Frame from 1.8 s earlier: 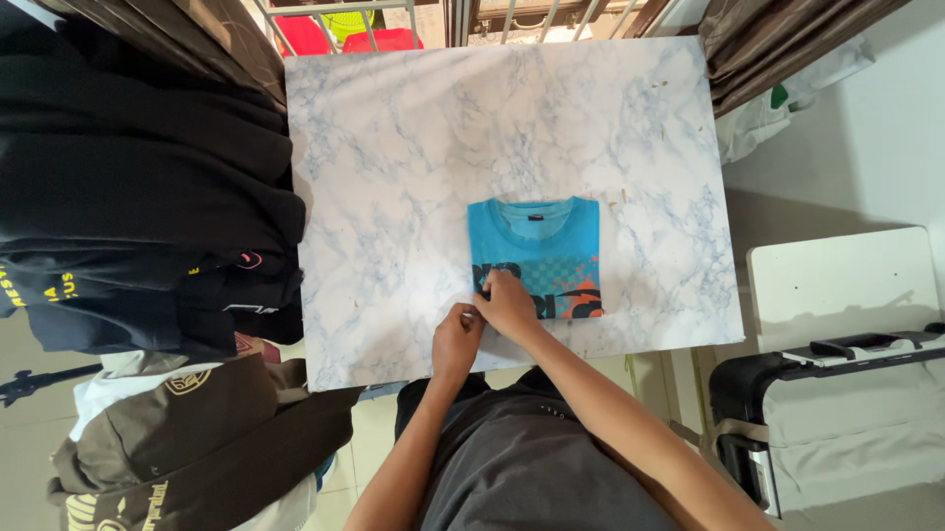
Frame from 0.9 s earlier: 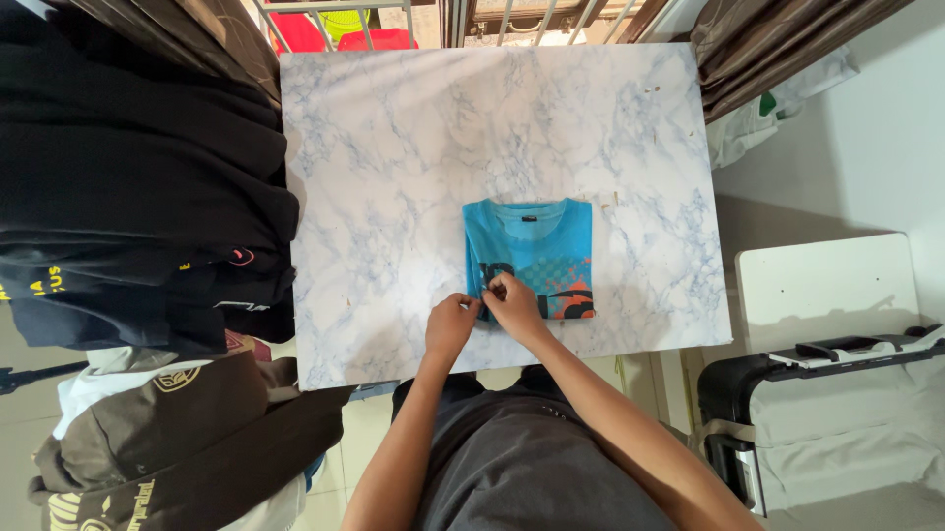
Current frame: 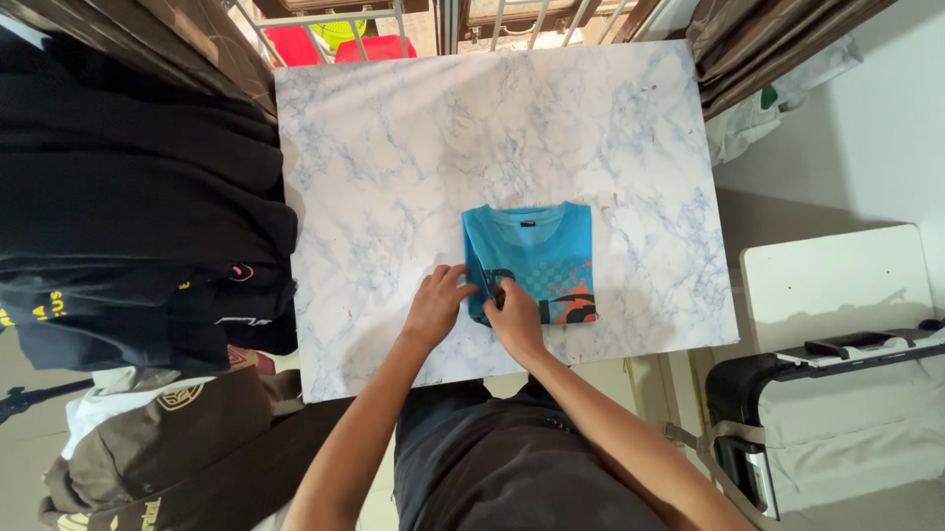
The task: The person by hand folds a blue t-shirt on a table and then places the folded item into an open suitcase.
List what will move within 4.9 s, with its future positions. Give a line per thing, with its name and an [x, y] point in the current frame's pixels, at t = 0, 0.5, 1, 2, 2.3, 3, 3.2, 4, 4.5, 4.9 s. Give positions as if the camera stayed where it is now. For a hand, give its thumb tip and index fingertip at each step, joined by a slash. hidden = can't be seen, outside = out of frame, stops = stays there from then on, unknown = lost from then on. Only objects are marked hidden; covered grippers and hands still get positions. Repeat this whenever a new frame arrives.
left hand: [450, 299]/[474, 287] [464, 293]/[479, 295] [481, 298]/[480, 276] [484, 304]/[473, 279] [469, 291]/[470, 283] [468, 273]/[462, 271] [476, 286]/[476, 272] [502, 304]/[482, 269] [519, 318]/[477, 269] [501, 282]/[478, 261]
right hand: [487, 302]/[496, 298] [489, 299]/[498, 296] [491, 302]/[498, 297] [486, 298]/[494, 296] [497, 298]/[490, 294] [486, 321]/[481, 292] [490, 312]/[484, 291] [519, 301]/[509, 279] [562, 304]/[565, 266] [513, 324]/[514, 281]

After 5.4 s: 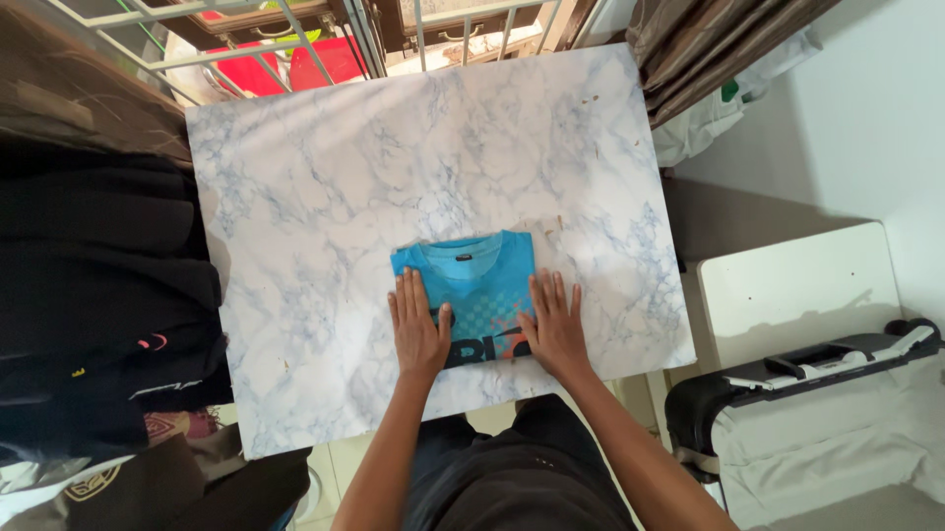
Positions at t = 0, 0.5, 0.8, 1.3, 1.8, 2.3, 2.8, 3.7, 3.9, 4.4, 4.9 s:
left hand: [448, 302]/[415, 270] [439, 272]/[417, 239] [440, 271]/[416, 238] [443, 274]/[414, 242] [452, 331]/[435, 302] [482, 337]/[434, 298] unknown
right hand: [516, 317]/[529, 277] [484, 270]/[506, 228] [484, 270]/[504, 225] [485, 272]/[508, 231] [458, 341]/[452, 309] [503, 335]/[511, 291] [509, 334]/[518, 292] [490, 277]/[510, 230] [491, 275]/[510, 230] [503, 341]/[515, 298] [535, 313]/[546, 292]

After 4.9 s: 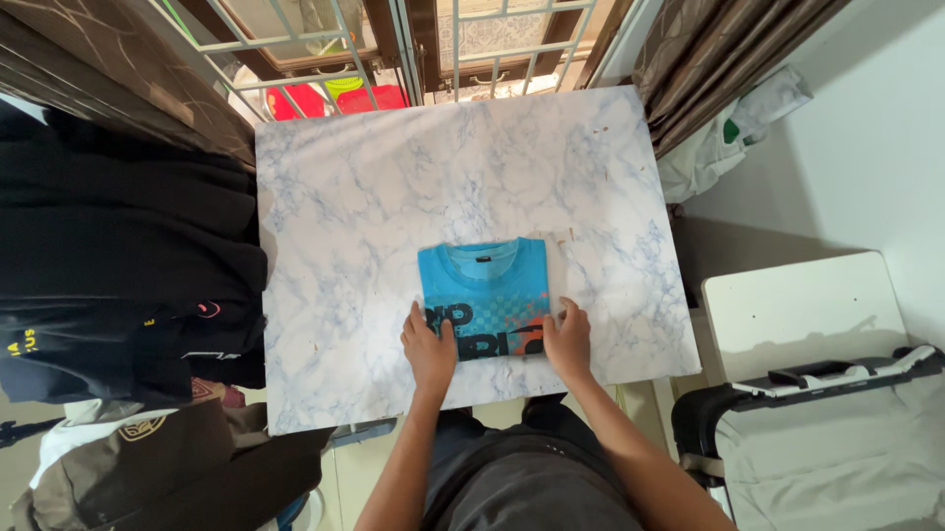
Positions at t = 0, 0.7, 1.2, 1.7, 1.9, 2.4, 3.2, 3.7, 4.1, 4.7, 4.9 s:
blue printed t-shirt: [486, 299] [486, 303] [494, 310] [523, 329] [591, 351] [784, 490] [861, 499] [903, 462] [927, 471] [851, 454] [851, 453]
left hand: [446, 325]/[413, 304] [440, 297]/[428, 294] [409, 281]/[451, 291] [480, 278]/[493, 303] [530, 291]/[540, 310] [741, 448]/[719, 425] [834, 471]/[806, 462] [878, 462]/[839, 451] [832, 477]/[805, 468] [855, 403]/[829, 388] [867, 404]/[830, 394]
right hand: [547, 317]/[558, 300] [529, 325]/[537, 320] [552, 332]/[548, 327] [566, 353]/[585, 327] [655, 379]/[667, 349] outside/[862, 507] outside outside outside [894, 503]/[867, 505] [911, 503]/[874, 504]

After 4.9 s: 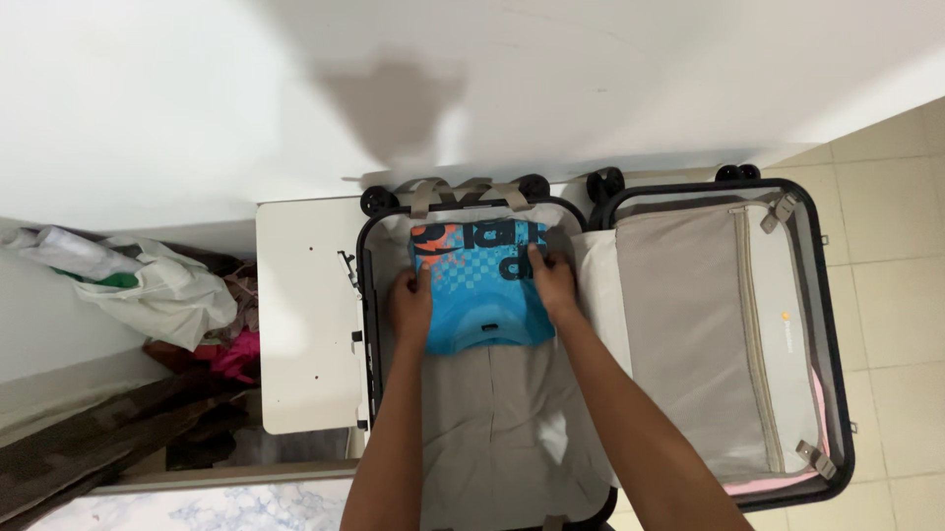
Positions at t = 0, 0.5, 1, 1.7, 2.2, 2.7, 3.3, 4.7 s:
left hand: [428, 268]/[422, 284] [410, 264]/[410, 263] [411, 241]/[401, 240] [410, 245]/[404, 238] [410, 248]/[396, 243] [413, 274]/[410, 280] [459, 261]/[447, 227] [463, 328]/[471, 325]
right hand: [532, 247]/[539, 257] [526, 240]/[529, 242] [531, 227]/[529, 238] [527, 225]/[524, 231] [530, 239]/[537, 244] [528, 270]/[540, 277] [485, 263]/[496, 223] [525, 302]/[520, 306]

